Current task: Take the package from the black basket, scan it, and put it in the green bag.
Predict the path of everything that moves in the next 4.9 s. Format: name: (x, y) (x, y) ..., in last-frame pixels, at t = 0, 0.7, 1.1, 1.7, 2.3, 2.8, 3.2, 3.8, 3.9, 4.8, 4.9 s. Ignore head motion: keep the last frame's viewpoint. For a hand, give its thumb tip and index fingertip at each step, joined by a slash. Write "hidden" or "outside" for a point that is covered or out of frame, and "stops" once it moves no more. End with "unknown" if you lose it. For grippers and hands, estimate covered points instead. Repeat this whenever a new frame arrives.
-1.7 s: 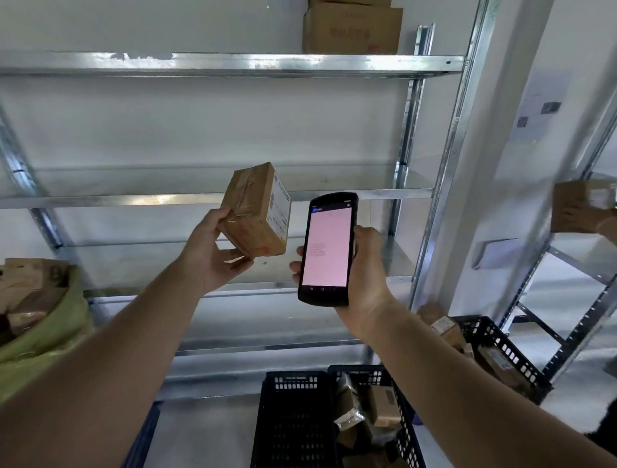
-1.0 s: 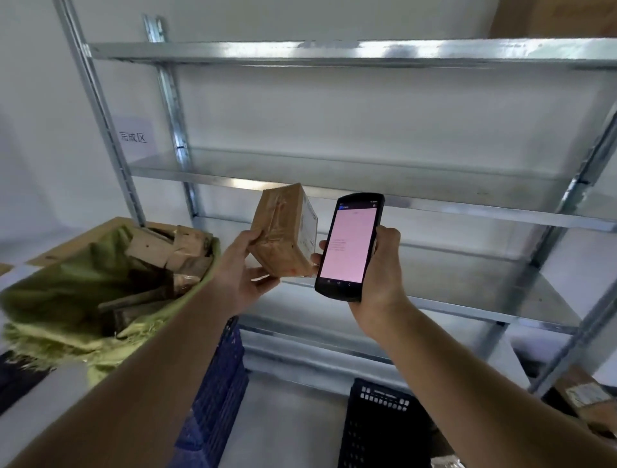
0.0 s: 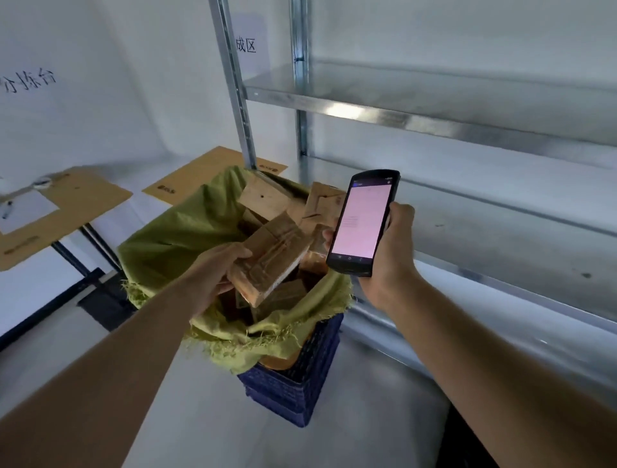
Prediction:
black handheld scanner: (363, 222) (369, 235) (357, 244) (457, 323) outside hidden hidden outside outside outside outside
taped cardboard box with red print: (270, 259) (295, 281) (287, 279) stops
left hand: (249, 256)/(252, 257) (288, 266)/(287, 261) (282, 233)/(292, 232) (346, 260)/(358, 259) outside outside outside outside outside outside outside
right hand: (384, 207)/(348, 211) (390, 224)/(366, 221) (380, 235)/(353, 230) (499, 319)/(450, 301) outside unknown

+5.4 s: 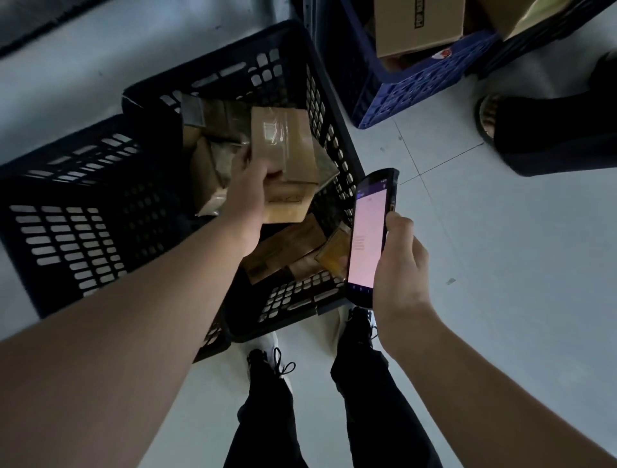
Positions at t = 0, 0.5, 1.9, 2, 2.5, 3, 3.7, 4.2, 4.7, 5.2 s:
black handheld scanner: (370, 237) (296, 335) hidden hidden hidden hidden hidden hidden hidden hidden
brown cardboard box with white label: (282, 164) (160, 166) hidden hidden hidden hidden hidden hidden hidden hidden
left hand: (276, 161)/(268, 152) (56, 146)/(150, 151) unknown
right hand: (389, 218)/(363, 238) (341, 305)/(288, 351) unknown

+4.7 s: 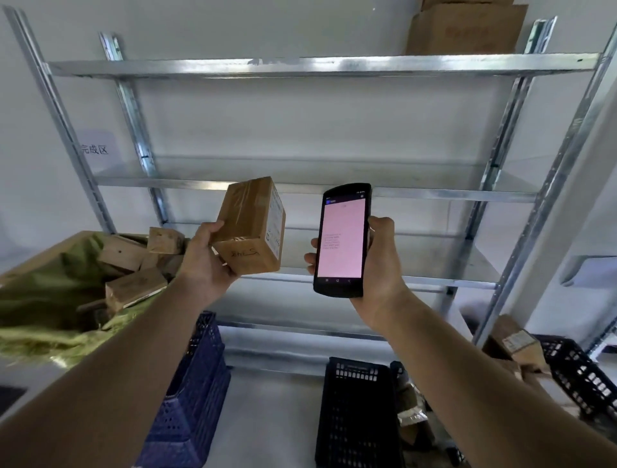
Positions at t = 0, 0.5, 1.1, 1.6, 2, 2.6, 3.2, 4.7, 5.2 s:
black handheld scanner: (342, 240) (226, 220) (162, 222) (117, 237) (119, 239) (115, 249) (105, 260) (275, 395) (444, 421)
brown cardboard box with white label: (250, 226) (142, 234) (73, 252) (54, 299) (65, 326) (77, 333) (82, 327) (82, 327) hidden
left hand: (225, 221)/(233, 222) (116, 231)/(128, 232) (48, 247)/(59, 249) (20, 284)/(45, 277) (42, 304)/(66, 299) (55, 318)/(79, 305) (50, 262)/(72, 265) (242, 336)/(262, 334) (390, 354)/(400, 357)
right hand: (365, 221)/(328, 224) (237, 206)/(215, 215) (171, 211)/(154, 219) (123, 227)/(113, 233) (123, 229)/(116, 234) (122, 239)/(111, 243) (115, 247)/(104, 254) (291, 391)/(275, 399) (467, 420)/(449, 435)

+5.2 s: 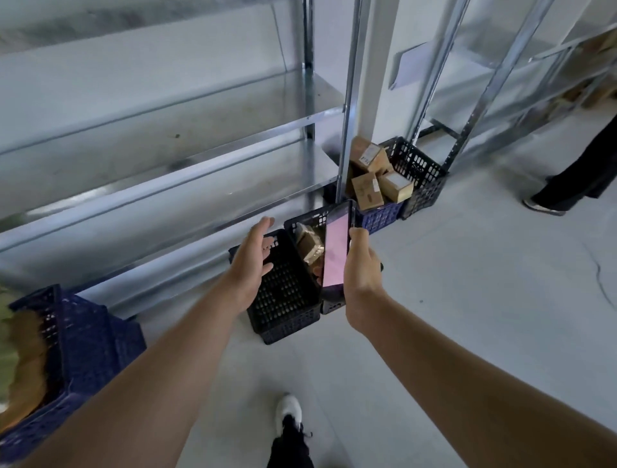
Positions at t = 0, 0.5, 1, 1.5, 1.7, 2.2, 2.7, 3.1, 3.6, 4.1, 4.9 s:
black handheld scanner: (336, 251) (349, 191) (351, 199) (342, 227) (339, 238) (339, 247) (343, 233) (348, 199) (394, 131) (465, 34) outside
small box with crinkled tape: (310, 247) (310, 247) (310, 247) (310, 247) (310, 247) (317, 250) (313, 243) (316, 210) (323, 139) (342, 45) outside
left hand: (264, 219)/(277, 216) (299, 176)/(304, 183) (315, 192)/(315, 198) (316, 223)/(320, 223) (319, 230)/(317, 229) (322, 253)/(310, 234) (319, 246)/(307, 229) (320, 221)/(305, 194) (338, 162)/(313, 126) (352, 86)/(337, 2) outside
right hand: (354, 239)/(344, 260) (353, 177)/(345, 194) (356, 192)/(348, 199) (345, 218)/(341, 232) (342, 230)/(339, 241) (342, 241)/(337, 250) (346, 226)/(342, 239) (353, 190)/(345, 201) (401, 116)/(388, 135) outside/(451, 33) outside

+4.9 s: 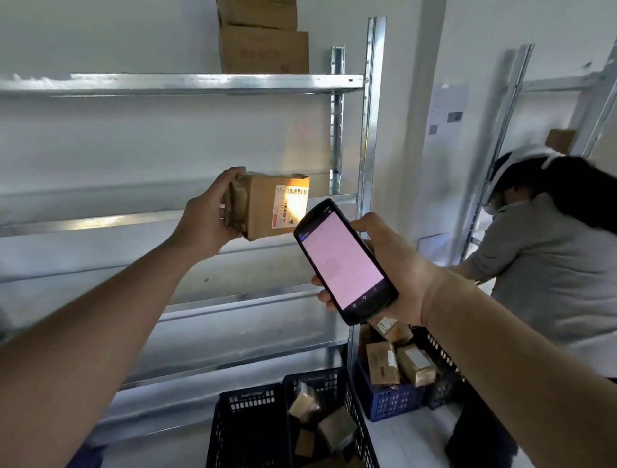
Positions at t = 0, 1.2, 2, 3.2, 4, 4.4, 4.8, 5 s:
black handheld scanner: (344, 262) (352, 292) (283, 241) outside outside outside outside outside
small box with crinkled tape: (269, 205) (251, 198) (183, 205) outside outside outside outside outside
left hand: (259, 230)/(257, 175) (222, 232)/(223, 157) (199, 243)/(156, 201) outside outside outside outside outside
right hand: (348, 224)/(318, 258) (349, 241)/(313, 289) (305, 208)/(255, 224) outside outside outside outside outside

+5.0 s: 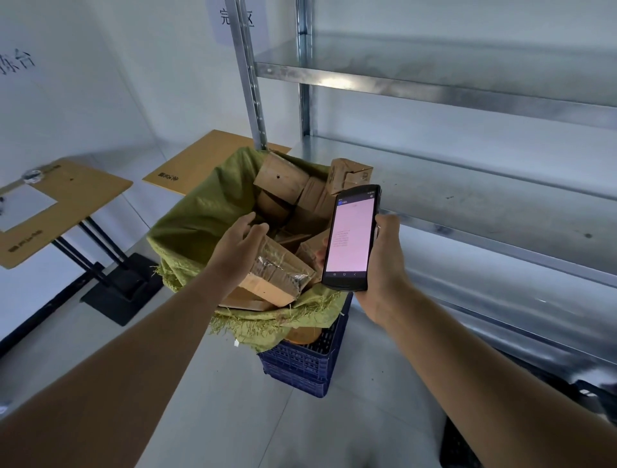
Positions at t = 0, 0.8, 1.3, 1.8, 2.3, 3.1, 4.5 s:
black handheld scanner: (351, 237) (438, 290) outside outside outside outside outside
left hand: (268, 219)/(257, 211) (344, 230)/(363, 236) (603, 400)/(586, 370) outside outside outside outside
right hand: (377, 212)/(340, 226) (477, 278)/(423, 273) outside outside outside outside outside

